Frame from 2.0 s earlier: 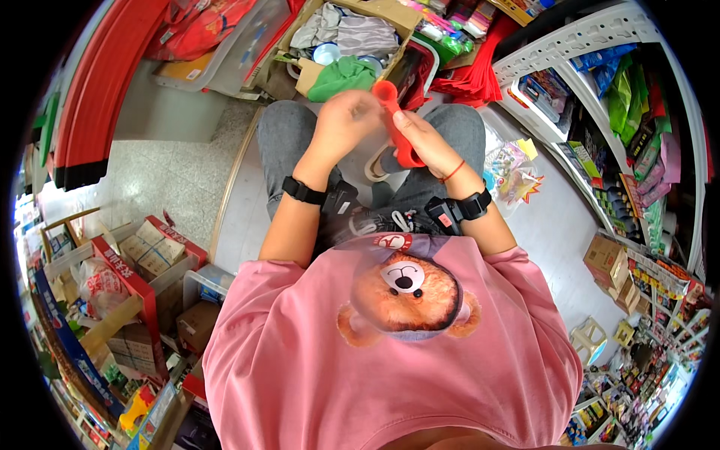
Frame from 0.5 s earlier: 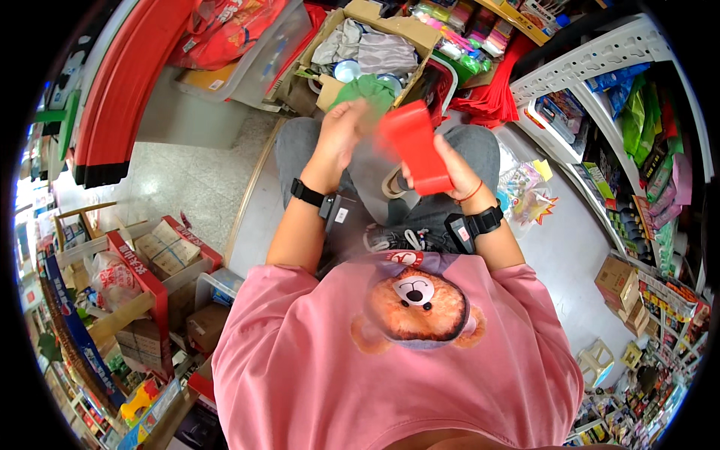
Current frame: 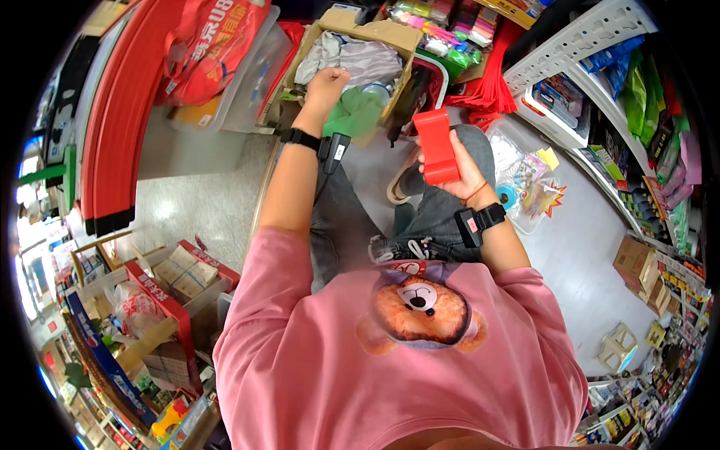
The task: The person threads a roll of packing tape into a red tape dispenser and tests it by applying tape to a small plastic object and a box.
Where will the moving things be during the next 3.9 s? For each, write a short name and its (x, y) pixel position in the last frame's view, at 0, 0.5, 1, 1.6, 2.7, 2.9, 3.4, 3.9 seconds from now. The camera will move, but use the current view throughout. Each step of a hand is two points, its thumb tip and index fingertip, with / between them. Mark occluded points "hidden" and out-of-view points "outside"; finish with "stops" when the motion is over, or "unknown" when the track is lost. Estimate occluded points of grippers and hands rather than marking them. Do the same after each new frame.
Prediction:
thick stack of red plastic double-ring pieces: (436, 145) (433, 139) (408, 148) (401, 163) (418, 153) (412, 157) (421, 133) (429, 130)
green cloth: (356, 112) (356, 112) (356, 112) (356, 112) (356, 112) (356, 112) (379, 114) (388, 109)
thin red plastic double-ring pieces: hidden hidden hidden hidden (316, 115) (341, 113) (351, 144) (369, 131)
left hand: (347, 73)/(348, 74) (349, 77)/(348, 70) (394, 152)/(397, 140) (384, 158)/(393, 151) (345, 122)/(334, 111) (354, 126)/(342, 117) (357, 125)/(370, 127) (363, 141)/(368, 132)
right hand: (454, 130)/(424, 140) (455, 125)/(420, 132) (405, 164)/(392, 146) (388, 170)/(385, 156) (410, 151)/(403, 144) (407, 151)/(398, 147) (412, 127)/(406, 117) (422, 121)/(417, 110)

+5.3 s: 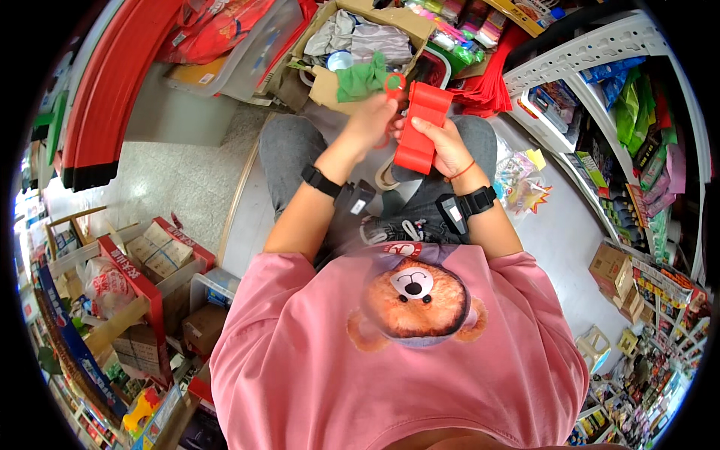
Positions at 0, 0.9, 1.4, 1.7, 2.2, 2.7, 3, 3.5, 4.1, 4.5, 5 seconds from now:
thick stack of red plastic double-ring pieces: (423, 127) (410, 133) (424, 132) (430, 119) (436, 121) (427, 128) (439, 123) (424, 132) (432, 128) (424, 135) (427, 133)
green cloth: (362, 78) (362, 78) (383, 74) (392, 89) (395, 114) (389, 105) (406, 95) (402, 104) (403, 107) (391, 118) (391, 128)
thin red plastic double-ring pieces: (390, 103) (371, 120) (361, 81) (362, 114) (376, 142) (346, 105) (379, 104) (388, 111) (392, 116) (363, 111) (358, 120)
left hand: (394, 99)/(403, 100) (377, 114)/(383, 108) (379, 89)/(375, 85) (381, 104)/(388, 105) (367, 94)/(398, 109) (339, 85)/(359, 76) (407, 112)/(411, 103) (412, 128)/(408, 123) (402, 119)/(411, 111) (367, 95)/(382, 97) (375, 98)/(377, 106)
right hand: (416, 118)/(406, 109) (401, 126)/(393, 117) (423, 120)/(409, 114) (433, 105)/(415, 99) (436, 108)/(419, 94) (424, 116)/(410, 104) (438, 111)/(425, 96) (416, 120)/(414, 104) (428, 114)/(422, 100) (416, 125)/(406, 111) (419, 120)/(412, 108)

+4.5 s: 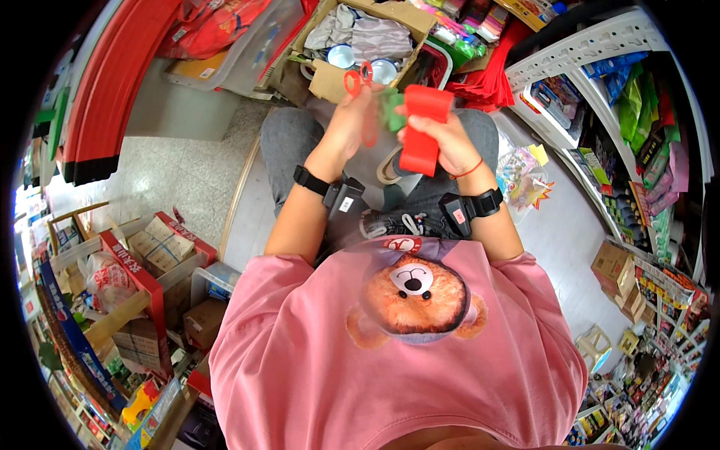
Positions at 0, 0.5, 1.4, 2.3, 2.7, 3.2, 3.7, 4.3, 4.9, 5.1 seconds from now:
thick stack of red plastic double-ring pieces: (424, 128) (428, 126) (433, 125) (425, 126) (421, 127) (436, 119) (411, 138) (435, 118) (427, 120) (425, 120)
green cloth: (390, 110) (392, 120) (402, 107) (406, 106) (405, 99) (410, 105) (384, 128) (407, 95) (396, 101) (389, 101)
thin red plastic double-ring pieces: (363, 103) (359, 112) (370, 126) (394, 112) (395, 113) (388, 114) (368, 102) (387, 131) (390, 140) (390, 143)
left hand: (367, 88)/(383, 90) (376, 91)/(378, 99) (392, 104)/(395, 121) (406, 122)/(404, 124) (403, 125)/(398, 125) (395, 122)/(394, 107) (378, 87)/(389, 89) (403, 105)/(411, 126) (418, 133)/(415, 134) (419, 135)/(416, 138)
right hand: (416, 117)/(407, 104) (420, 113)/(413, 101) (424, 111)/(418, 99) (417, 113)/(414, 103) (413, 113)/(411, 103) (430, 104)/(427, 92) (399, 130)/(392, 116) (425, 104)/(422, 93) (413, 116)/(409, 104) (411, 118)/(407, 105)

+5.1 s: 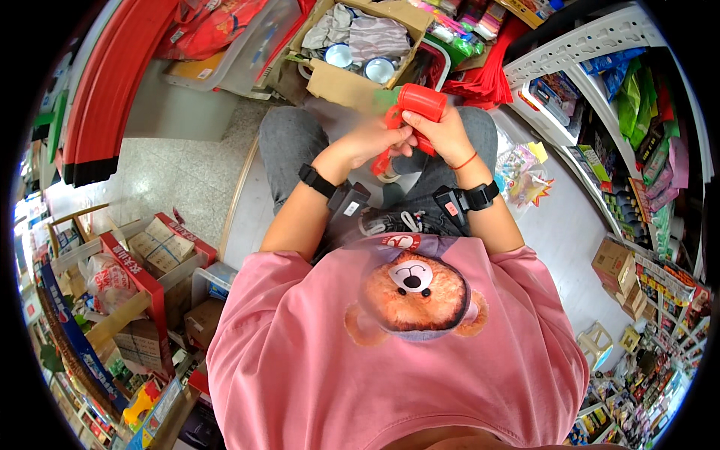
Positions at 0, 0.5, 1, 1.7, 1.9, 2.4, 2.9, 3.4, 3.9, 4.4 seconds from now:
thick stack of red plastic double-ring pieces: (422, 117) (431, 118) (423, 127) (439, 113) (450, 110) (423, 128) (435, 117) (430, 112) (432, 93) (454, 80)
green cloth: (386, 99) (403, 108) (399, 104) (414, 98) (409, 106) (389, 124) (406, 99) (392, 94) (388, 81) (418, 66)
thin red plastic double-ring pieces: (387, 141) (367, 112) (378, 118) (388, 109) (377, 90) (357, 96) (391, 131) (389, 139) (390, 121) (412, 117)
left hand: (417, 132)/(413, 135) (397, 105)/(398, 106) (408, 122)/(408, 122) (399, 117)/(399, 106) (384, 98)/(389, 93) (363, 76)/(375, 90) (399, 103)/(414, 119) (418, 135)/(411, 138) (419, 114)/(416, 125) (445, 110)/(439, 107)
right hand: (408, 115)/(404, 102) (424, 105)/(420, 91) (417, 109)/(413, 101) (434, 95)/(429, 85) (445, 91)/(441, 80) (407, 118)/(403, 109) (419, 106)/(417, 99) (410, 113)/(413, 98) (417, 86)/(414, 75) (440, 63)/(435, 56)

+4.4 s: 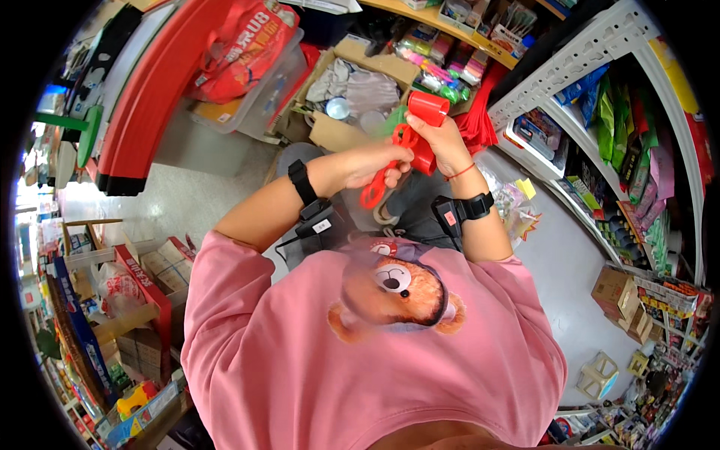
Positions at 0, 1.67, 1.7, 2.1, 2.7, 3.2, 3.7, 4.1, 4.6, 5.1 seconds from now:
thick stack of red plastic double-ring pieces: (425, 130) (407, 132) (410, 130) (417, 144) (412, 145) (426, 138) (408, 149) (408, 150) (423, 145) (408, 152)
green cloth: (394, 120) (369, 135) (370, 134) (389, 137) (379, 145) (396, 134) (390, 137) (388, 136) (394, 141) (383, 154)
thin red plastic double-ring pieces: (388, 165) (377, 174) (378, 173) (381, 171) (381, 179) (366, 146) (381, 138) (378, 136) stops
left hand: (415, 158)/(411, 155) (389, 143)/(401, 153) (392, 147)/(403, 155) (400, 155)/(398, 163) (404, 165)/(400, 174) (379, 134)/(384, 143) (396, 154)/(396, 152) (397, 152)/(398, 150) (381, 148)/(378, 142) (379, 144)/(379, 139)
right hand: (411, 117)/(409, 110) (388, 131)/(389, 125) (389, 130)/(390, 124) (408, 137)/(403, 126) (394, 149)/(395, 137) (416, 126)/(417, 114) (401, 133)/(398, 125) (402, 134)/(398, 125) (417, 127)/(416, 119) (394, 146)/(389, 136)

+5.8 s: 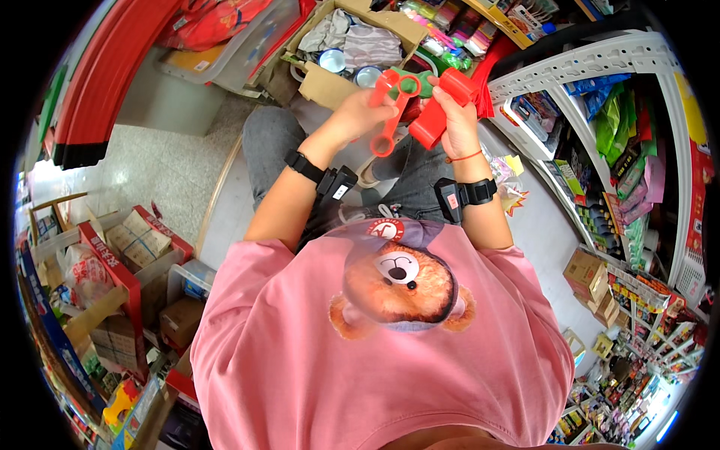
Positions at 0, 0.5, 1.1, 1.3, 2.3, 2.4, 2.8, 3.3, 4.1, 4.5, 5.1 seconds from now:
thick stack of red plastic double-ring pieces: (442, 108) (433, 108) (430, 110) (432, 111) (429, 115) (424, 116) (421, 120) (431, 120) (409, 137) (433, 111) (433, 106)
green cloth: (414, 83) (410, 88) (394, 95) (388, 98) (400, 103) (404, 94) (404, 99) (411, 99) (380, 120) (406, 95) hidden
thin red plastic double-ring pieces: (393, 112) (386, 123) (390, 129) (389, 129) (369, 97) (379, 97) (391, 98) (385, 98) (355, 79) (389, 116) (397, 124)
left hand: (398, 110)/(395, 110) (408, 115)/(407, 123) (407, 107)/(401, 136) (413, 120)/(401, 137) (393, 89)/(391, 101) (401, 100)/(397, 106) (413, 118)/(411, 112) (389, 107)/(393, 97) (369, 88)/(366, 85) (395, 117)/(393, 112) (416, 112)/(410, 122)
right hand: (437, 89)/(434, 79) (417, 97)/(420, 90) (412, 101)/(414, 91) (423, 95)/(420, 90) (423, 97)/(417, 90) (421, 99)/(414, 90) (417, 104)/(413, 91) (429, 102)/(423, 91) (393, 133)/(386, 125) (421, 95)/(423, 86) (418, 94)/(419, 88)

